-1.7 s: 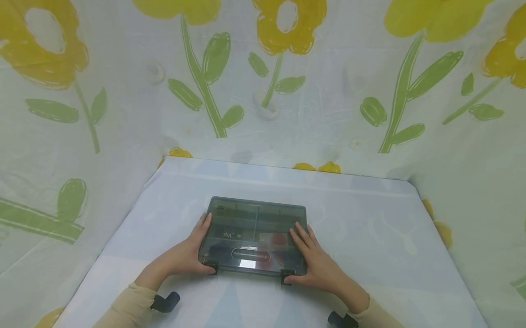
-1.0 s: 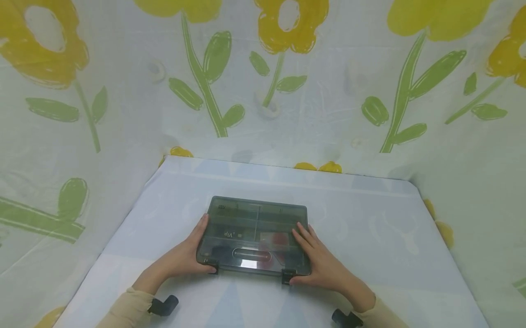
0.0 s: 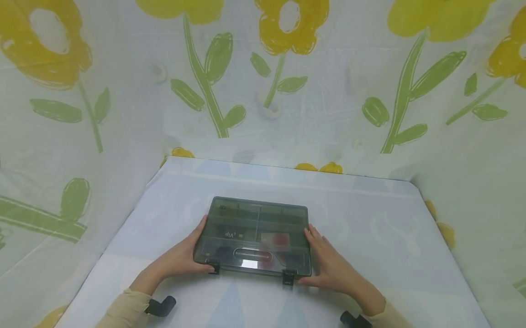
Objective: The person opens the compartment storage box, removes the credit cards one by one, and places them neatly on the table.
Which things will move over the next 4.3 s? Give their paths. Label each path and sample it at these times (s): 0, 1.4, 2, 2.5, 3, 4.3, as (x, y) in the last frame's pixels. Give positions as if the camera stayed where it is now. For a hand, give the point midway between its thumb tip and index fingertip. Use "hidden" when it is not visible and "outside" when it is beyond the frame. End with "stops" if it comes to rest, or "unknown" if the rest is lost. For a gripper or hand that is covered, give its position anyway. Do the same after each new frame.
left hand: (209, 243) (205, 240) (203, 231) (198, 218) (198, 208) (202, 187)
right hand: (301, 257) (305, 252) (307, 245) (311, 234) (313, 219) (317, 182)

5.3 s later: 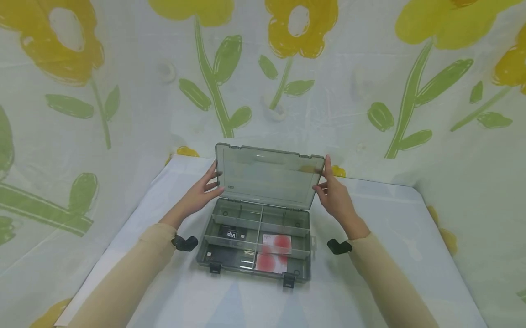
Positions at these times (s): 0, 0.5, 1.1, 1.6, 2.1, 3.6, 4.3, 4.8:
left hand: (217, 175) (220, 175) (222, 184) (223, 190) (223, 193) (220, 198) (217, 210) (216, 222)
right hand: (319, 173) (315, 181) (310, 190) (306, 196) (305, 199) (306, 205) (308, 209) (304, 216)

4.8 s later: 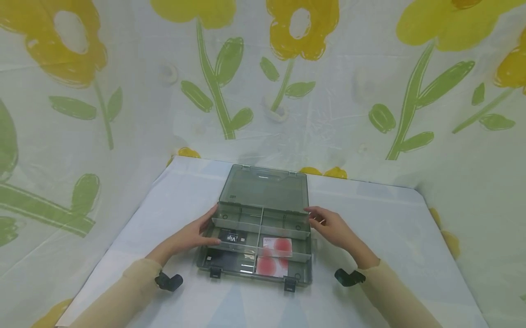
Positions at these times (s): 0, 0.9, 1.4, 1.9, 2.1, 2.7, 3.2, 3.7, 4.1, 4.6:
right hand: (305, 217) (290, 236) (283, 240) (281, 242) (279, 243) (274, 245) (276, 242) (277, 243) (275, 244) (280, 237)

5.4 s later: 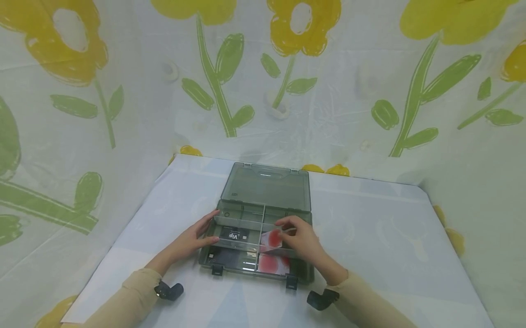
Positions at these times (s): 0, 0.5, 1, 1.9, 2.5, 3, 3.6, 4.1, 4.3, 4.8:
red and white card: (273, 241) (271, 239) (271, 238) (274, 237) (279, 234) (289, 231) (305, 227) (322, 224) (329, 223) (334, 229)
right hand: (276, 231) (273, 228) (271, 232) (277, 232) (285, 230) (295, 227) (313, 223) (331, 219) (338, 218) (341, 226)

